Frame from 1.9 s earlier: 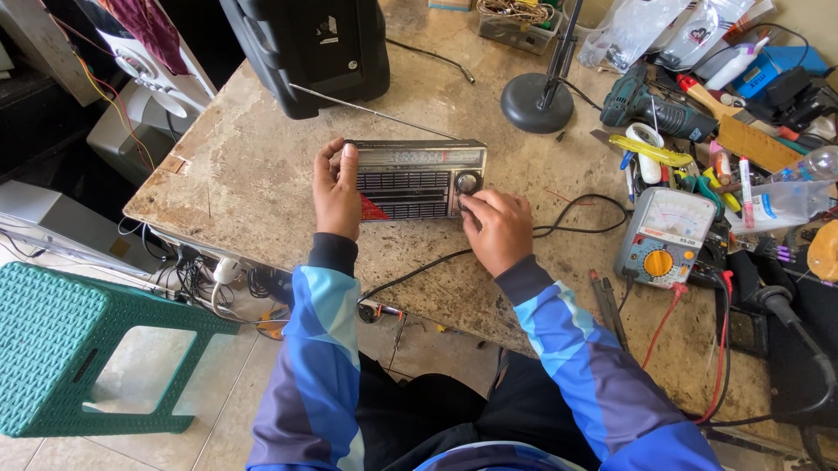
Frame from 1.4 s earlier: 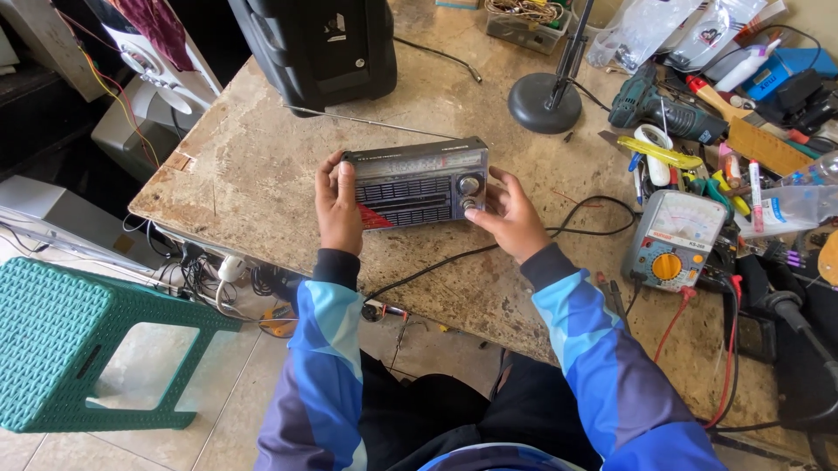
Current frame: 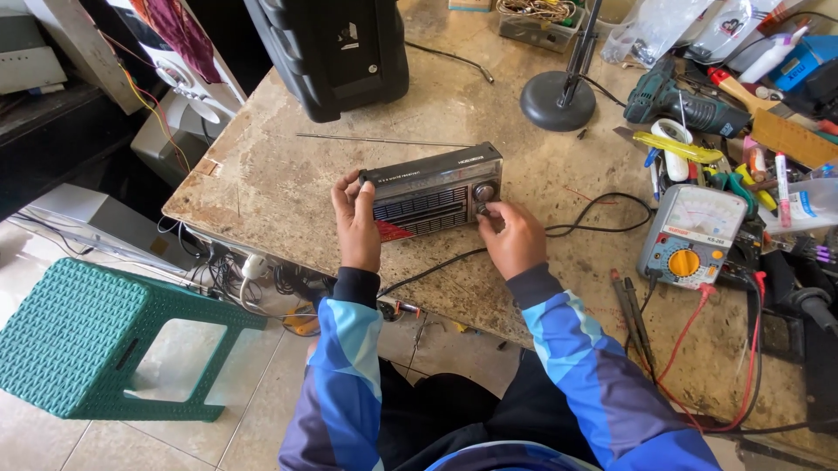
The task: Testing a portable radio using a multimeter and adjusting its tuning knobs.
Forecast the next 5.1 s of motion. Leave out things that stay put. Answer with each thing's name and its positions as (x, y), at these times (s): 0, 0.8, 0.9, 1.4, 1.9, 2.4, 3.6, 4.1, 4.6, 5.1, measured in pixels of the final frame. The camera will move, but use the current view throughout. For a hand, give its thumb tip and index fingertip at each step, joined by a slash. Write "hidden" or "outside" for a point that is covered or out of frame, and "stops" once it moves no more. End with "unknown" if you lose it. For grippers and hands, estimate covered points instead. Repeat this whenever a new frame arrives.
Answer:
right hand: (481, 220)/(488, 208) (480, 220)/(488, 210) (480, 220)/(489, 210) (480, 220)/(489, 210) (480, 220)/(490, 211) (478, 215)/(494, 203) (478, 201)/(490, 188) stops

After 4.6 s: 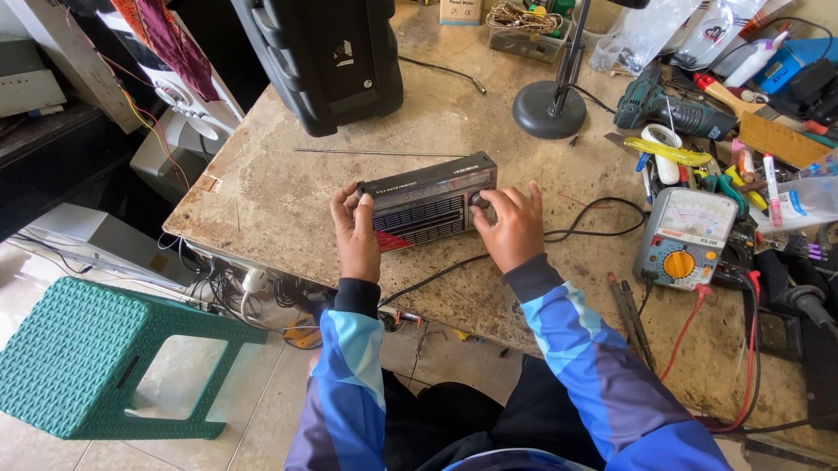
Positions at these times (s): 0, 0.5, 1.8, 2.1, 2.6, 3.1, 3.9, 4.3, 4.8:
black and silver portable radio: (427, 201) (428, 200) (427, 201) (427, 201) (427, 201) (427, 200) (427, 201) (427, 203) (442, 212)
left hand: (361, 201)/(351, 190) (361, 201)/(351, 190) (360, 201)/(351, 189) (361, 201)/(351, 189) (360, 201)/(350, 189) (362, 200)/(352, 189) (361, 200)/(351, 189) (364, 202)/(354, 190) (382, 219)/(376, 223)
right hand: (477, 210)/(483, 196) (478, 210)/(482, 195) (478, 210)/(481, 195) (478, 210)/(481, 195) (477, 211)/(482, 195) (478, 211)/(482, 195) (478, 220)/(492, 218) (484, 228)/(480, 219) (500, 205)/(512, 163)

